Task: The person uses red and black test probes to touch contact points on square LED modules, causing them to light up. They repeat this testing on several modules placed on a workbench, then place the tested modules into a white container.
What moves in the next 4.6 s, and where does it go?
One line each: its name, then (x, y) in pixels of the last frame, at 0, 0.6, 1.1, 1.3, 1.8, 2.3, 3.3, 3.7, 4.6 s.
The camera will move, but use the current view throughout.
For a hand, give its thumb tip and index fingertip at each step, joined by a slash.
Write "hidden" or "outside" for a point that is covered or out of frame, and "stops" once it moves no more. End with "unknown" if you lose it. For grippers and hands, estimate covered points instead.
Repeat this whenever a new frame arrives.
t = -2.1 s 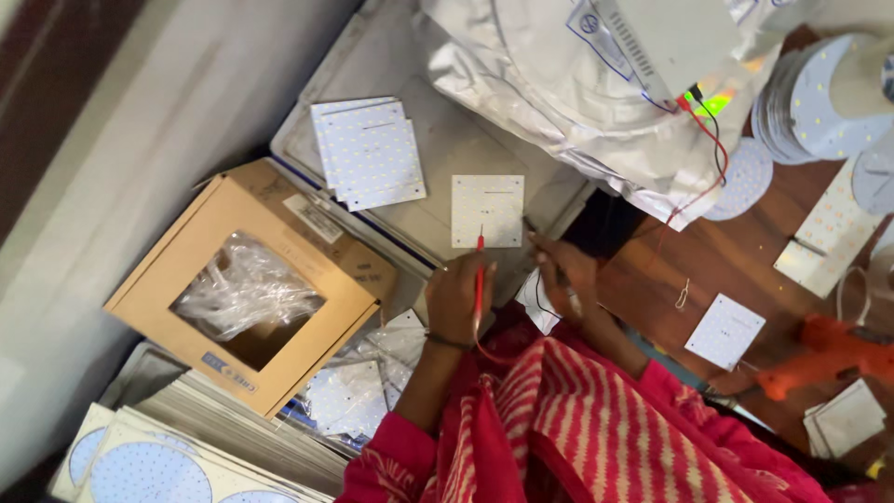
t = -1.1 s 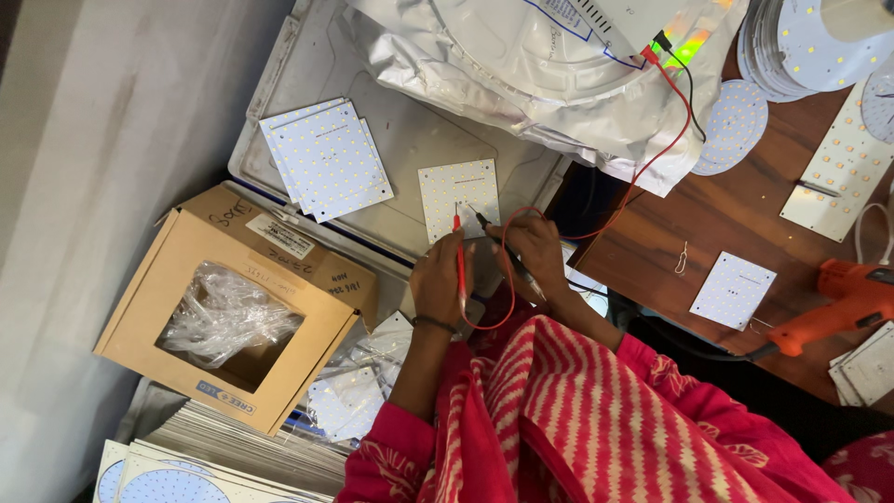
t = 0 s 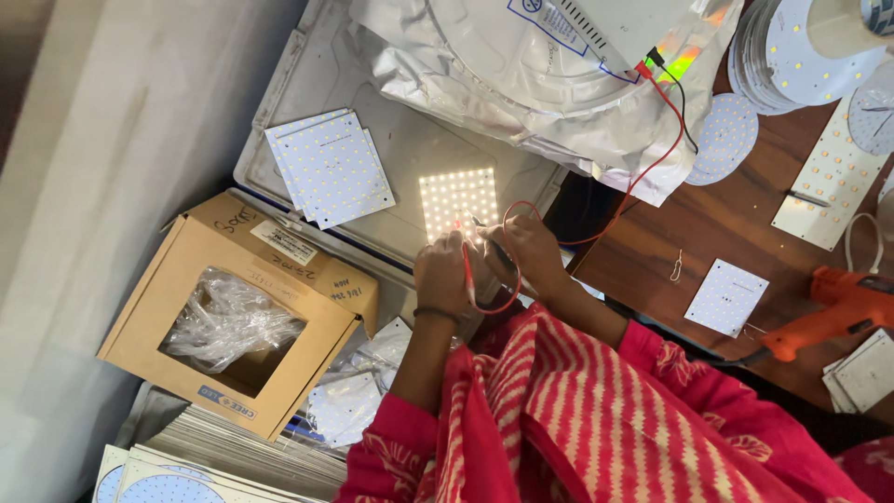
red test probe: (467, 265) (456, 231) (448, 204) (450, 220) (454, 267) (488, 313) (471, 349) (483, 296) (477, 291)
black test probe: (500, 254) (493, 225) (496, 218) (498, 230) (499, 243) (473, 200) (499, 283) (555, 292) (698, 315)
left hand: (466, 251)/(459, 245) (454, 222)/(449, 222) (454, 215)/(446, 204) (455, 222)/(450, 215) (456, 253)/(453, 242) (492, 301)/(484, 281) (471, 356)/(462, 336) (477, 309)/(472, 317) (487, 279)/(478, 283)
right hand: (489, 253)/(482, 236) (483, 229)/(487, 226) (481, 220)/(490, 223) (483, 233)/(490, 234) (490, 245)/(487, 224) (464, 258)/(456, 213) (493, 319)/(491, 282) (635, 328)/(638, 306) (654, 328)/(672, 313)

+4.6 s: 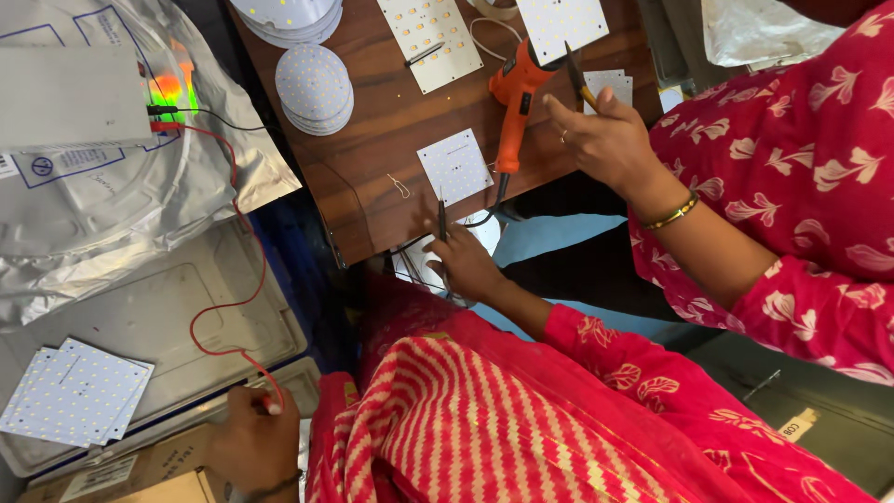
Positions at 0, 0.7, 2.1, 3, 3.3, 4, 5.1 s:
red test probe: (271, 407) (272, 401) (134, 434) (202, 410) (216, 392) (221, 383) (240, 373)
black test probe: (443, 231) (443, 219) (348, 284) (278, 363) (252, 350) (246, 349) (259, 346)
square white LED module: (455, 168) (443, 176) (322, 303) (191, 334) stops
left hand: (271, 389)/(264, 403) (272, 386)/(261, 395) (130, 414)/(109, 430) (200, 391)/(182, 396) (207, 374)/(187, 373) (214, 367)/(191, 365) (228, 362)/(210, 360)
right hand: (431, 268)/(427, 248) (426, 256)/(423, 213) (356, 317)/(346, 316) (275, 375)/(245, 364) (228, 352)/(210, 343) (233, 355)/(214, 347) (239, 349)/(232, 343)

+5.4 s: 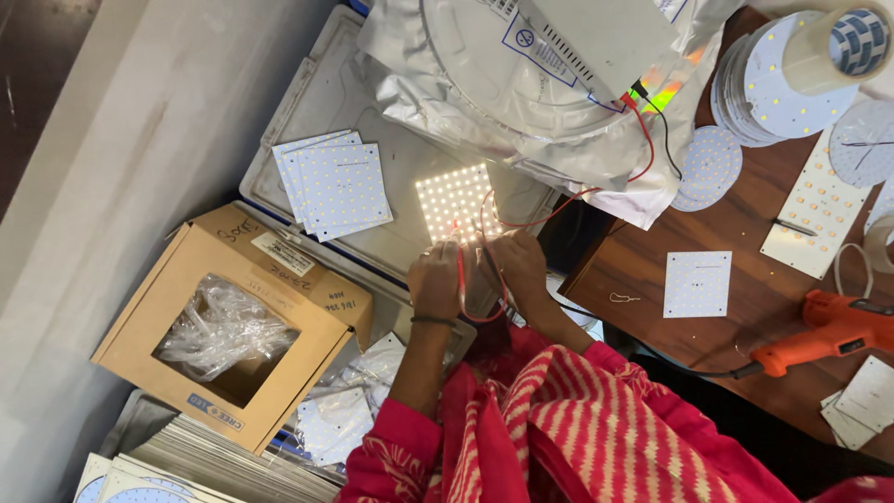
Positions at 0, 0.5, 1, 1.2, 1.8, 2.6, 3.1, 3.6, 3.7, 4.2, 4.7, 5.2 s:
red test probe: (460, 267) (446, 264) (432, 262) (426, 261) (603, 330) (696, 337) (700, 336) (700, 338) (698, 338) (693, 341) (688, 343) (686, 342)
black test probe: (493, 267) (496, 217) (503, 240) (496, 286) (706, 403) (733, 376) (733, 373) (741, 366) (743, 365) (742, 362) (741, 361) (735, 360)
left hand: (461, 255)/(455, 238) (465, 219)/(455, 208) (464, 229)/(451, 225) (448, 257)/(433, 249) (635, 332)/(632, 324) (702, 334)/(707, 324) (707, 332)/(711, 323) (707, 333)/(711, 323) (706, 333)/(709, 325) (702, 337)/(695, 330) (696, 339)/(692, 330) (694, 340)/(693, 330)
right hand: (480, 260)/(488, 255) (480, 222)/(485, 223) (493, 256)/(501, 248) (654, 309)/(635, 300) outside outside (728, 371)/(739, 359) (735, 358)/(747, 345) (736, 356)/(746, 342) (735, 353)/(748, 337) (732, 354)/(744, 336) (728, 351)/(740, 335)

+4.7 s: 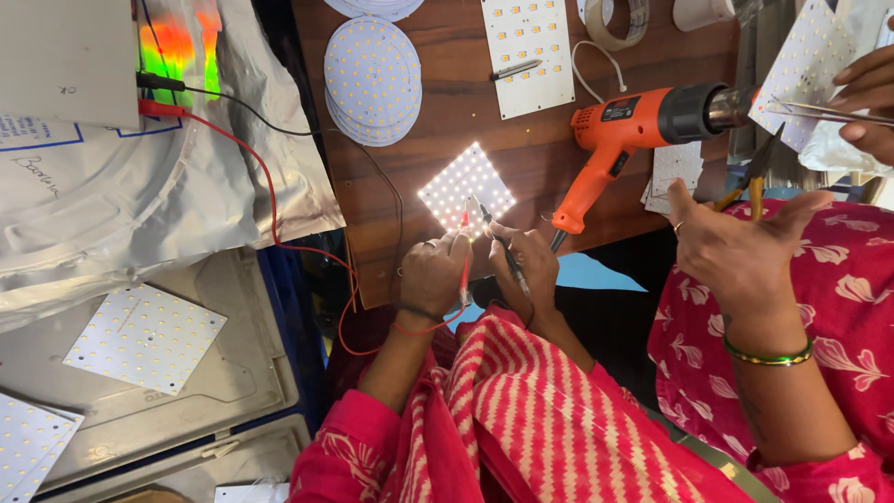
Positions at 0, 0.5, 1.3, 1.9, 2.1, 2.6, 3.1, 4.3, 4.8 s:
red test probe: (465, 256) (464, 255) (460, 192) (459, 196) (459, 202) (267, 419) (252, 496) (273, 500) outside
black test probe: (506, 249) (502, 251) (522, 190) (502, 217) (497, 210) (525, 330) (526, 361) (551, 361) (539, 372)
left hand: (469, 247)/(462, 240) (468, 248)/(463, 237) (468, 195)/(465, 191) (471, 190)/(465, 183) (473, 191)/(467, 184) (288, 388)/(270, 367) (260, 473)/(268, 441) outside/(278, 469) outside/(297, 475)
right hand: (497, 246)/(495, 224) (493, 245)/(492, 225) (510, 184)/(501, 182) (493, 205)/(492, 192) (492, 208)/(494, 191) (512, 326)/(508, 310) (518, 380)/(521, 352) (533, 371)/(543, 341) (529, 377)/(529, 362)

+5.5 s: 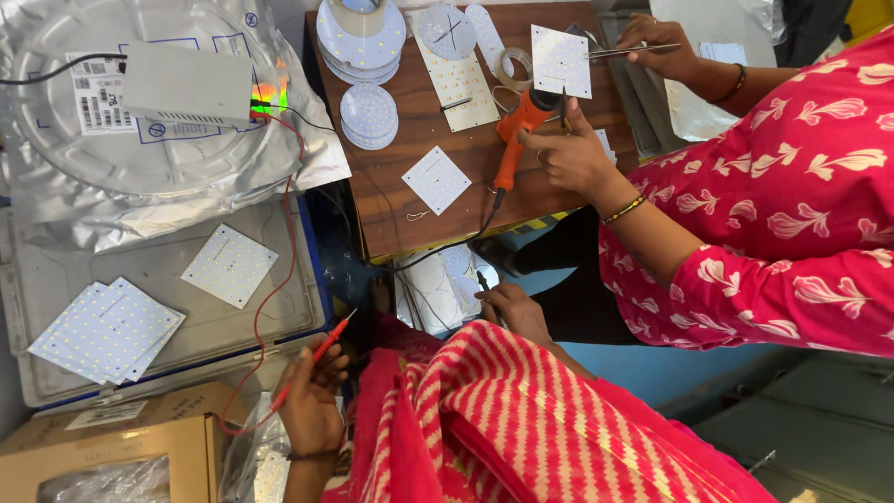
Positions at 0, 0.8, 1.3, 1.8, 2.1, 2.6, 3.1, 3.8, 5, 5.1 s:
red test probe: (310, 363) (302, 388) (298, 389) (328, 325) (258, 347) (231, 350) (220, 348) (229, 365) (218, 379) (216, 379)
black test probe: (490, 299) (463, 304) (458, 290) (372, 272) (279, 286) (252, 298) (242, 290) (255, 303) (239, 310) (237, 311)
left hand: (304, 354)/(319, 341) (306, 372)/(316, 360) (300, 372)/(309, 360) (367, 321)/(335, 298) (293, 330)/(264, 321) (261, 338)/(236, 327) (254, 334)/(223, 323) (263, 350)/(233, 336) (251, 358)/(222, 345) (249, 358)/(222, 347)
right hand: (484, 308)/(480, 298) (452, 302)/(450, 292) (455, 300)/(449, 286) (384, 313)/(367, 271) (402, 251)/(408, 209) (416, 236)/(435, 200) (435, 274)/(438, 270) (544, 94)/(506, 132) (461, 112)/(445, 150) (457, 118)/(442, 154)

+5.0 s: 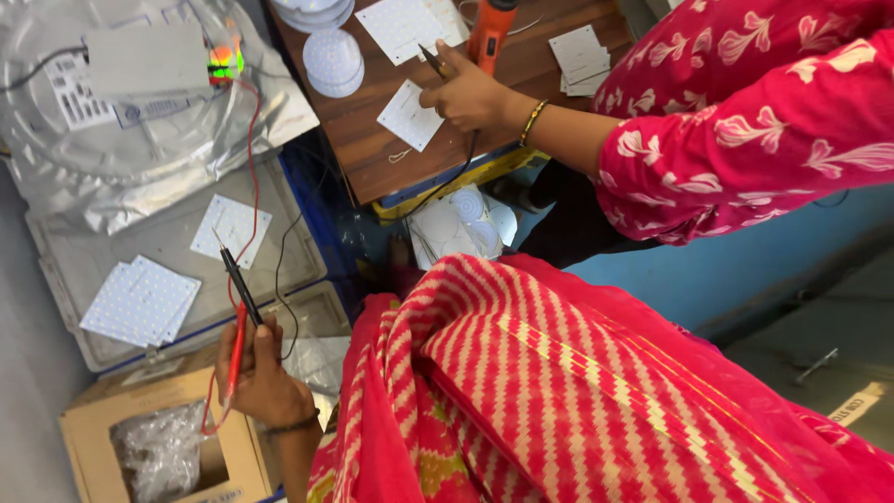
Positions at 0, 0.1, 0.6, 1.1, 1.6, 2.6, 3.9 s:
red test probe: (235, 355) (234, 355) (237, 355) (245, 350) (253, 350) (256, 338) (359, 265)
black test probe: (242, 288) (240, 289) (243, 291) (253, 288) (264, 289) (271, 289) (379, 236)
left hand: (262, 332)/(233, 323) (261, 332)/(233, 324) (264, 332)/(236, 325) (272, 331)/(244, 325) (279, 330)/(253, 323) (281, 322)/(256, 315) (384, 260)/(367, 247)
right hand: (439, 30)/(427, 80) (436, 39)/(425, 87) (435, 73)/(429, 110) (429, 92)/(429, 118) (504, 148)/(506, 152) (428, 230)/(422, 196) (381, 248)/(379, 225)

